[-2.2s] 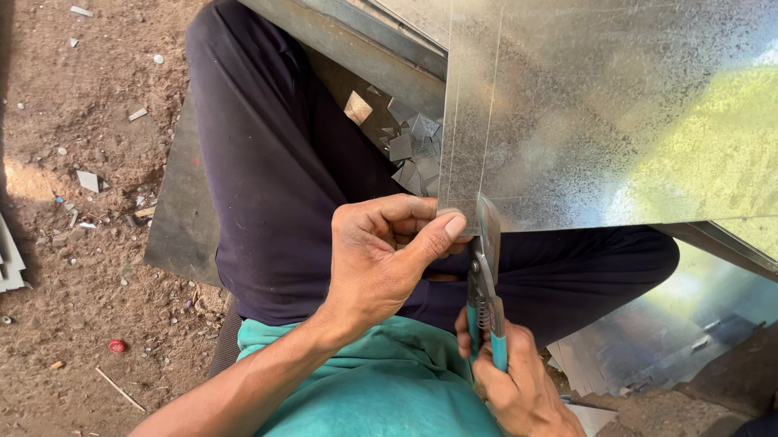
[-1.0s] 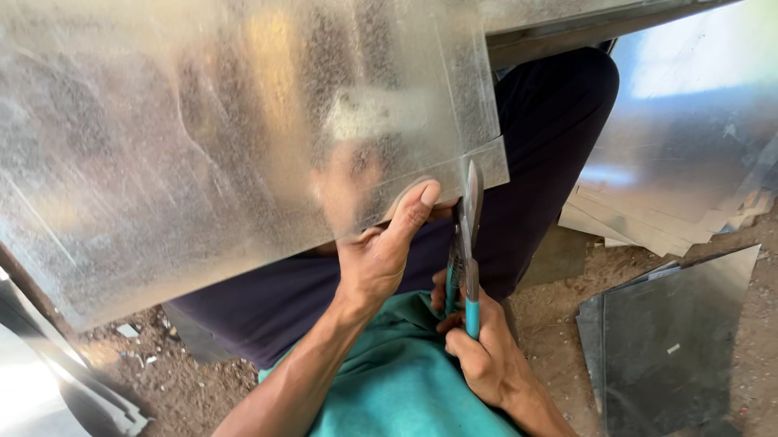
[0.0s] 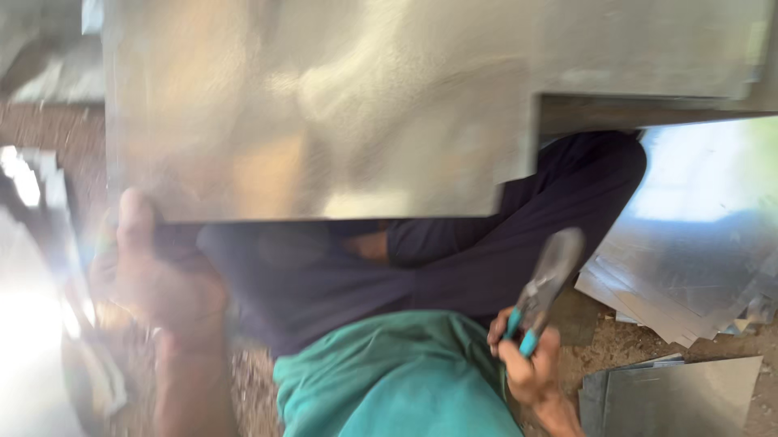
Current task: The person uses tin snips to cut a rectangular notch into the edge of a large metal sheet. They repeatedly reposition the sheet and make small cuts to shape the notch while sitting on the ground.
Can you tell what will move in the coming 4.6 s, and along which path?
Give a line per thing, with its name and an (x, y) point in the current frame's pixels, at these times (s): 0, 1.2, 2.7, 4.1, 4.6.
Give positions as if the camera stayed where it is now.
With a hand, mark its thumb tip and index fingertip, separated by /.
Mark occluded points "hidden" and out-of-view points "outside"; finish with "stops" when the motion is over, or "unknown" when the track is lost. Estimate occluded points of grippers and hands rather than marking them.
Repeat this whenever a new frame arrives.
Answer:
tin snips with teal handles: (541, 291) (417, 255) (490, 264) (392, 228) (409, 232)
large galvanized metal sheet: (316, 103) (414, 91) (274, 86) (389, 41) (390, 46)
left hand: (287, 194)/(287, 180) (316, 148)/(326, 166) (492, 167)/(490, 166) (312, 180)/(320, 173) (290, 80)/(304, 126)
right hand: (503, 334)/(496, 323) (421, 322)/(418, 317) (483, 317)/(483, 310) (393, 313)/(380, 268) (418, 298)/(417, 298)

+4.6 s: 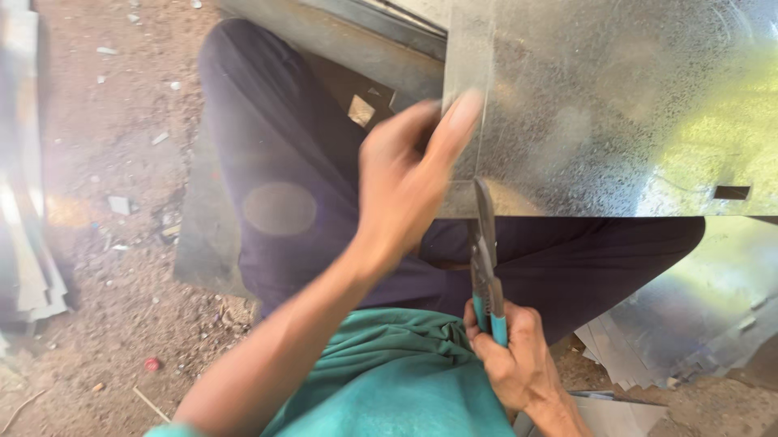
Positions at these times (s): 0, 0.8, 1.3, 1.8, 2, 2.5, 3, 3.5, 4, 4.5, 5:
tin snips with teal handles: (485, 265) (541, 272) (538, 276) (568, 313) (525, 284) (458, 251) (464, 251) (541, 296) (539, 271) (531, 293) (537, 227)
large galvanized metal sheet: (614, 107) (430, 97) (426, 84) (436, 92) (576, 84) (562, 85) (558, 85) (440, 70) (473, 77) (406, 33) outside
left hand: (474, 100)/(459, 148) (554, 223)/(548, 204) (529, 177)/(514, 182) (326, 146)/(341, 148) (373, 186)/(382, 179) (412, 194)/(419, 188) (411, 105)/(406, 143) (555, 212)/(548, 207) (574, 215)/(559, 190) (568, 219)/(552, 196) (269, 118)/(277, 109)
right hand: (481, 336)/(476, 333) (508, 347)/(497, 296) (546, 329)/(550, 325) (537, 351)/(531, 343) (508, 354)/(494, 321) (450, 337)/(433, 286) (459, 321)/(454, 318) (503, 361)/(494, 311) (499, 332)/(486, 306) (526, 329)/(528, 317) (485, 261)/(484, 253)

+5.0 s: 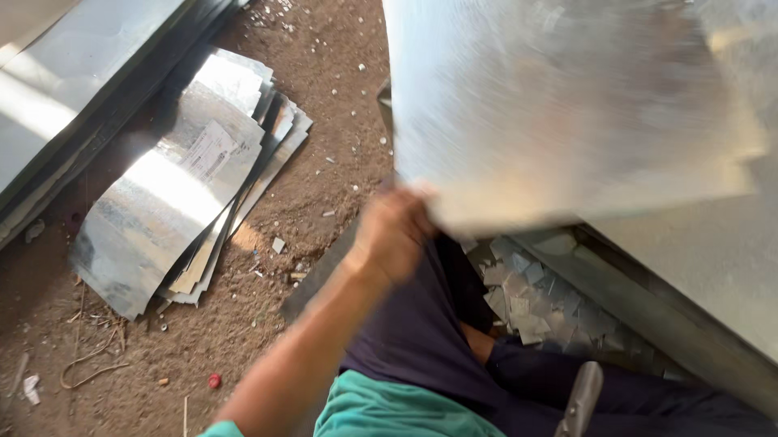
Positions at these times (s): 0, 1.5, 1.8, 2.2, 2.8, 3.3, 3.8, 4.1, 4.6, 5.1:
tin snips with teal handles: (580, 403) (486, 314) (488, 310) (495, 313) (546, 385) (537, 378) (539, 409) (501, 368) (494, 322) (498, 332)
large galvanized metal sheet: (711, 267) (619, 213) (613, 218) (609, 213) (502, 201) (518, 198) (521, 189) (628, 246) (624, 254) (621, 251)
left hand: (427, 196)/(434, 194) (473, 232)/(481, 236) (473, 234)/(481, 236) (513, 162)/(489, 196) (566, 317)/(564, 316) (578, 295)/(566, 282) (461, 217)/(470, 202) (470, 238)/(474, 243) (490, 249)/(493, 251) (529, 191)/(504, 220)
right hand: (517, 411)/(518, 405) (450, 366)/(453, 329) (453, 360)/(455, 330) (466, 362)/(462, 363) (486, 414)/(495, 377) (502, 404)/(503, 400) outside (472, 428)/(467, 393) (455, 374)/(457, 342) (465, 379)/(461, 378)

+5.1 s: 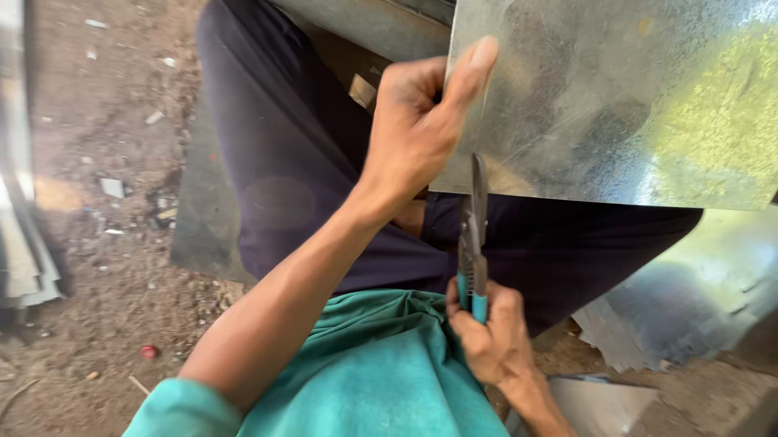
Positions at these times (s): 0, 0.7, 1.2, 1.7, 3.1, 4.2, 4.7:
tin snips with teal handles: (473, 243) (528, 263) (527, 255) (520, 268) (450, 228) (532, 257) (529, 270)
large galvanized metal sheet: (614, 103) (474, 80) (489, 81) (398, 38) (571, 70) (519, 70) (453, 66)
left hand: (481, 69)/(451, 129) (552, 207)/(550, 190) (580, 194)/(569, 182) (405, 179)/(423, 168) (414, 87)/(411, 112) (590, 192)/(578, 180) (455, 178)/(471, 145)
right hand: (460, 316)/(453, 310) (489, 328)/(479, 281) (500, 303)/(493, 295) (505, 322)/(503, 320) (442, 298)/(435, 296) (496, 308)/(485, 307) (513, 327)/(508, 326)

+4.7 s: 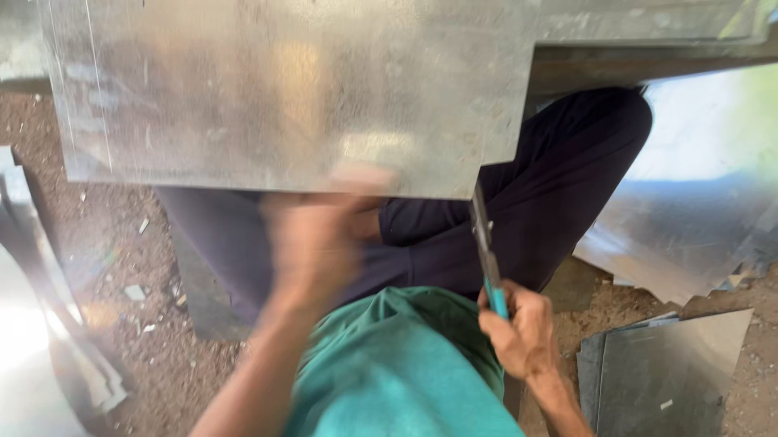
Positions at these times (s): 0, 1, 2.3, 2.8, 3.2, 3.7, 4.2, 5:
tin snips with teal handles: (486, 252) (404, 238) (495, 245) (533, 267) (484, 223) (465, 233) (379, 255) (374, 228)
large galvanized metal sheet: (292, 95) (402, 84) (352, 92) (258, 95) outside outside hidden hidden
large galvanized metal sheet: hidden hidden hidden hidden outside outside (361, 27) (337, 65)
left hand: (340, 199)/(340, 161) (322, 207)/(330, 196) (490, 191)/(488, 180) (502, 221)/(470, 176) (155, 212)/(195, 196) (214, 134)/(184, 113) (280, 210)/(295, 200) (194, 102)/(226, 152)
right hand: (484, 318)/(483, 318) (408, 320)/(402, 305) (465, 309)/(455, 302) (510, 319)/(508, 310) (487, 280)/(484, 272) (459, 288)/(450, 282) (393, 338)/(371, 293) (389, 303)/(389, 297)

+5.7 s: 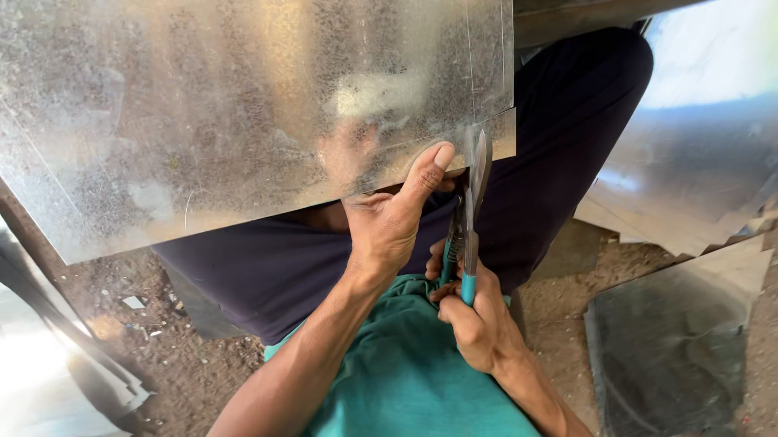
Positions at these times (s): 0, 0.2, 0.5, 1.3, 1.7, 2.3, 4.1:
tin snips with teal handles: (468, 221) (466, 215) (473, 222) (397, 255) (360, 245) (399, 246) (464, 233)
large galvanized metal sheet: (255, 109) (255, 111) (237, 106) (348, 59) (319, 66) (336, 70) (81, 153)
left hand: (441, 162)/(425, 138) (438, 160)/(411, 128) (427, 138)/(417, 139) (254, 220)/(262, 207) (251, 214)/(260, 202) (178, 129)/(215, 137) outside
right hand: (449, 306)/(432, 256) (455, 300)/(437, 267) (477, 275)/(479, 261) (418, 338)/(394, 294) (371, 328)/(351, 281) (416, 313)/(410, 292) (466, 297)/(459, 293)

